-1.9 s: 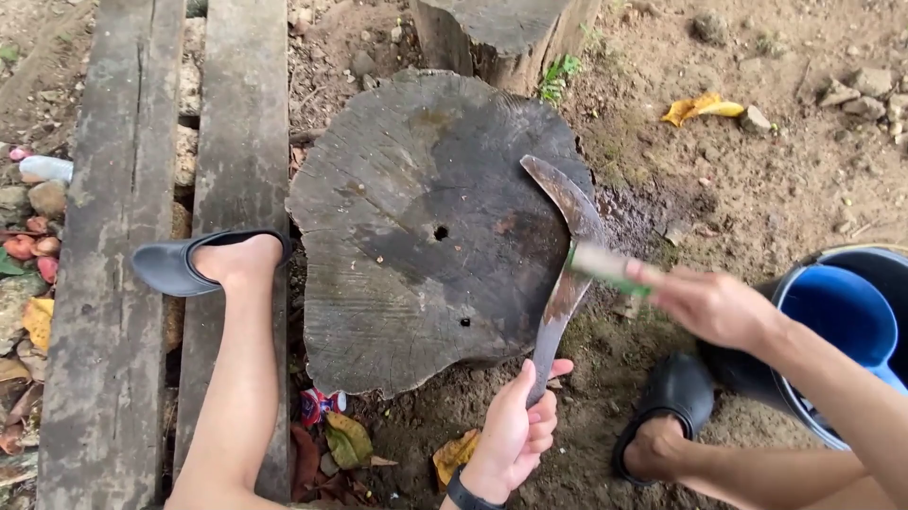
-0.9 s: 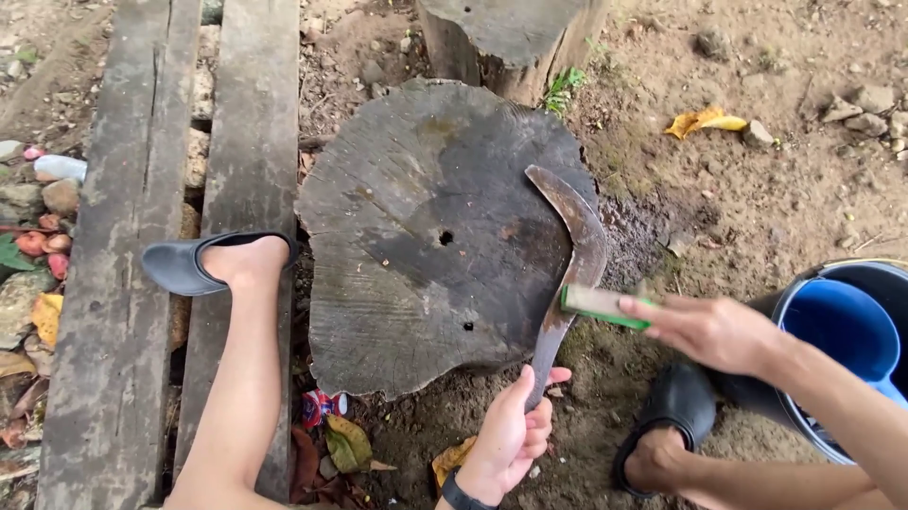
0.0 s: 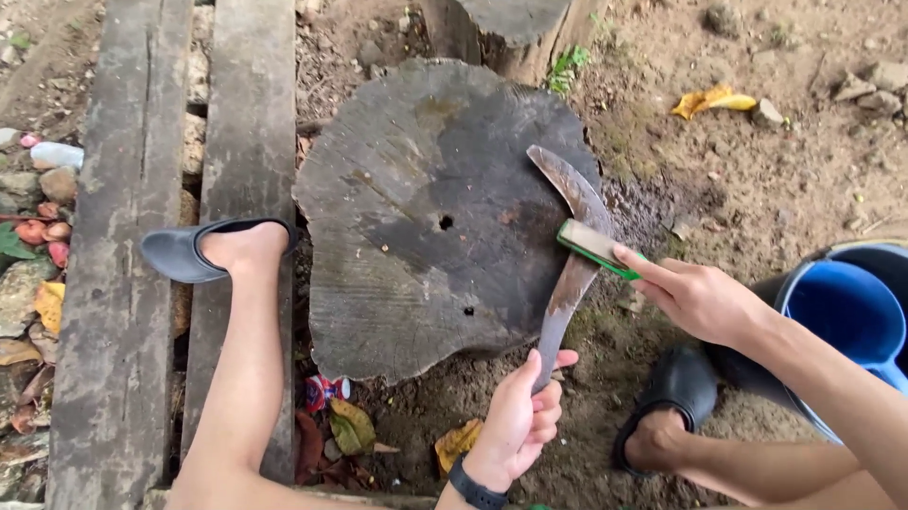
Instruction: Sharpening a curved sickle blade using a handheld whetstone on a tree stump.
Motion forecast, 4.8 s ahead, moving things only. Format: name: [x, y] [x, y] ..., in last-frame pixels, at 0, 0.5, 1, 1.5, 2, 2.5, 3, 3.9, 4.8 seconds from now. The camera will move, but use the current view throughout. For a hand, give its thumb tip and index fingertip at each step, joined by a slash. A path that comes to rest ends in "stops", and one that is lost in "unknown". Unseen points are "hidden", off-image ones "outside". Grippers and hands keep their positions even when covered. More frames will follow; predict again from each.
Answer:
curved rusty sickle blade: [583, 264] [588, 264] [589, 256] [586, 254] [588, 255] [565, 255] [588, 259] stops
green-handled whetstone: [600, 249] [600, 253] [632, 239] [635, 250] [633, 250] [594, 240] [602, 265] [593, 276] [620, 282]
left hand: [535, 353]/[575, 355] [537, 355]/[576, 357] [529, 351]/[568, 353] [527, 350]/[566, 354] [529, 351]/[568, 355] [522, 344]/[558, 349] [542, 344]/[576, 357] [528, 358]/[567, 363] [524, 352]/[562, 357]
right hand: [639, 307]/[614, 266] [642, 296]/[612, 260] [668, 292]/[642, 256] [674, 296]/[650, 255] [671, 297]/[647, 254] [630, 279]/[606, 245] [634, 278]/[610, 263] [638, 325]/[611, 280] [665, 307]/[641, 268]

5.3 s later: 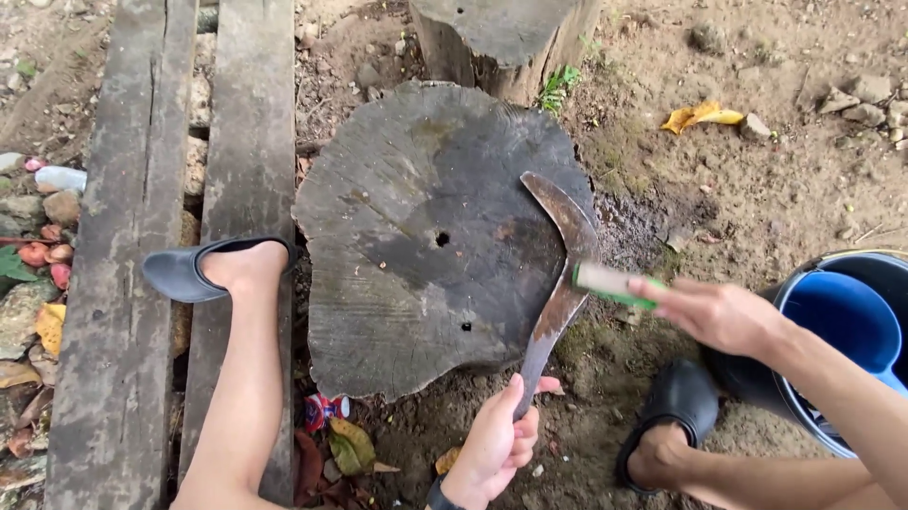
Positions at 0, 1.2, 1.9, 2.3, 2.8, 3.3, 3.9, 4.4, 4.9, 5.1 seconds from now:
curved rusty sickle blade: [577, 269] [565, 307] [553, 307] [545, 308] stops
green-handled whetstone: [617, 286] [593, 281] [594, 278] [598, 235] [601, 230] [600, 261] [596, 294] [586, 273] [600, 275] [595, 299]
left hand: [519, 371]/[558, 377] [475, 396]/[448, 413] [447, 362]/[400, 373] [437, 360]/[390, 369] [434, 359]/[387, 366] [434, 359]/[387, 368] [437, 359]/[392, 369] [440, 363]/[396, 374] [441, 366]/[397, 377] [441, 370]/[405, 378]
right hand: [662, 308]/[638, 273] [639, 301]/[617, 264] [638, 301]/[615, 262] [632, 290]/[609, 249] [640, 279]/[614, 244] [643, 310]/[620, 272] [641, 324]/[616, 284] [626, 314]/[601, 270] [635, 323]/[613, 278] [642, 328]/[617, 287]

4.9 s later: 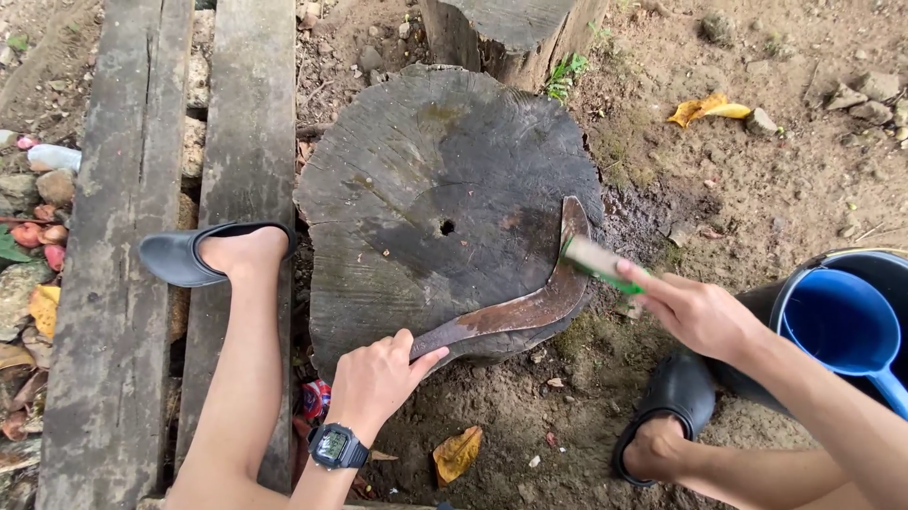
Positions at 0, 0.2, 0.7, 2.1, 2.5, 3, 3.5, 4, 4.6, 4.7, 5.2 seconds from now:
curved rusty sickle blade: [549, 303] [546, 303] [589, 273] [586, 279] [588, 270] [593, 268] [593, 266] [588, 277] [588, 284] [589, 281] [570, 316]
green-handled whetstone: [604, 265] [598, 288] [605, 298] [626, 283] [601, 323] [597, 315] [595, 295] [604, 284] [608, 269] [626, 246] [612, 268]
left hand: [443, 353]/[398, 363] [442, 357]/[406, 365] [542, 398]/[546, 410] [537, 377]/[566, 392] [534, 374]/[561, 388] [539, 376]/[565, 392] [537, 375]/[561, 397] [536, 378]/[559, 400] [527, 380]/[539, 408] [522, 389]/[520, 409] [466, 358]/[416, 365]
right hand: [638, 313]/[618, 267] [644, 319]/[621, 276] [649, 345]/[624, 300] [665, 332]/[643, 290] [651, 344]/[628, 299] [645, 343]/[621, 297] [637, 327]/[611, 285] [645, 331]/[618, 289] [649, 316]/[627, 272] [666, 297]/[644, 250] [654, 311]/[626, 271]

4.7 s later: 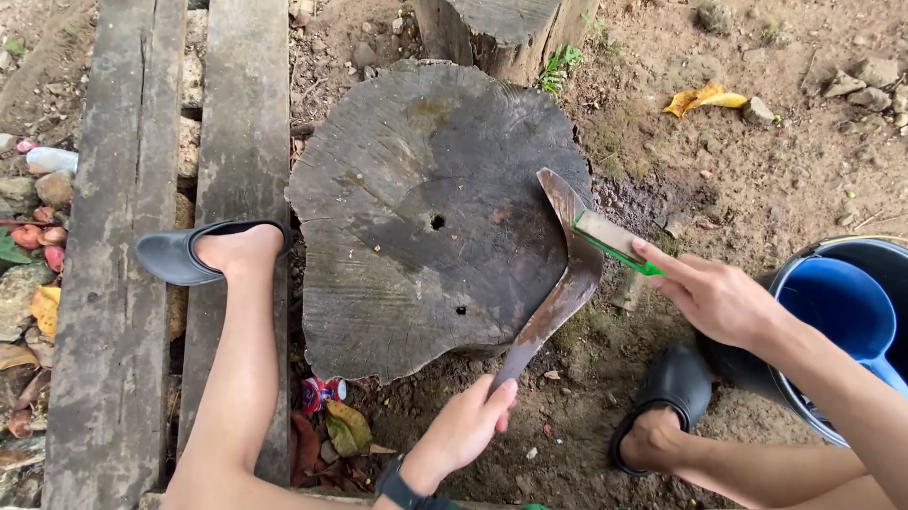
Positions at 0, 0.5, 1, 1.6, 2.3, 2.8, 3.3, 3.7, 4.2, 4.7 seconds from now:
curved rusty sickle blade: [580, 278] [562, 313] [561, 308] stops
green-handled whetstone: [617, 242] [604, 264] [601, 261] [598, 262] [612, 267] [624, 231] [622, 227] [619, 238] [619, 244] [619, 235]
left hand: [513, 386]/[512, 406] [458, 355]/[408, 363] [449, 346]/[402, 350] stops
right hand: [658, 293]/[635, 246] [646, 307]/[617, 267] [641, 302]/[616, 265] [640, 313]/[614, 273] [657, 307]/[631, 270] [661, 281]/[635, 243] [659, 275]/[633, 240] [661, 272]/[636, 235] [658, 278]/[634, 240] [658, 283]/[632, 243]

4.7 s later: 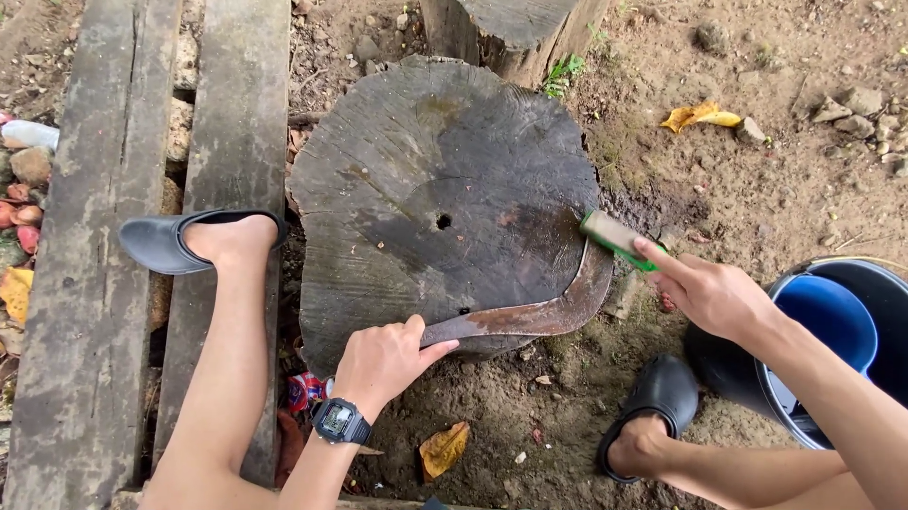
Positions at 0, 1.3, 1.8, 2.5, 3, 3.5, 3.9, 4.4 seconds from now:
curved rusty sickle blade: [569, 312] [557, 241] [527, 257] [530, 255] stops
green-handled whetstone: [621, 241] [741, 187] [615, 281] [554, 296] [606, 213] [607, 221] [589, 242] [563, 270]
left hand: [453, 347]/[406, 347] [488, 334]/[473, 376] [518, 361]/[543, 414] [543, 380]/[565, 391] [543, 389]/[567, 403] stops
right hand: [657, 290]/[634, 250] [747, 249]/[784, 167] [651, 313]/[649, 284] [606, 316]/[576, 281] [630, 258]/[615, 218] [631, 271]/[616, 229] [624, 286]/[604, 243] [603, 308]/[574, 274]

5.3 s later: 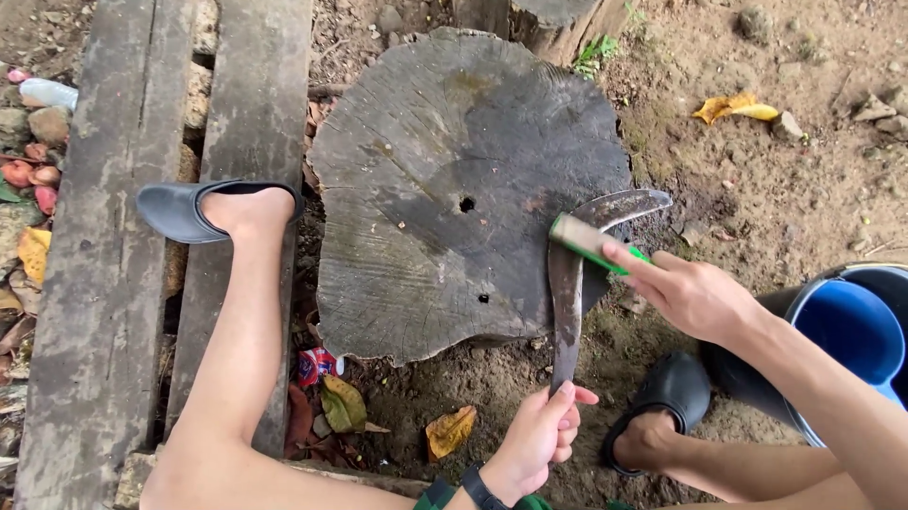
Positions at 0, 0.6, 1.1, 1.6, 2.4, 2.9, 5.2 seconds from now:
curved rusty sickle blade: [565, 255] [565, 244] [563, 237] [566, 241] [567, 236] stops
green-handled whetstone: [596, 246] [578, 293] [580, 271] [601, 226] [619, 224] [616, 219] [598, 261]
left hand: [571, 385]/[595, 405] [567, 372]/[589, 390] [565, 373]/[590, 388] [570, 374]/[594, 389] [571, 359]/[595, 375] [571, 355]/[595, 370] unknown
right hand: [631, 303]/[608, 262] [628, 310]/[601, 273] [632, 295]/[603, 262] [640, 266]/[623, 223] [662, 250]/[643, 217] [651, 255]/[641, 212] [640, 293]/[617, 256]

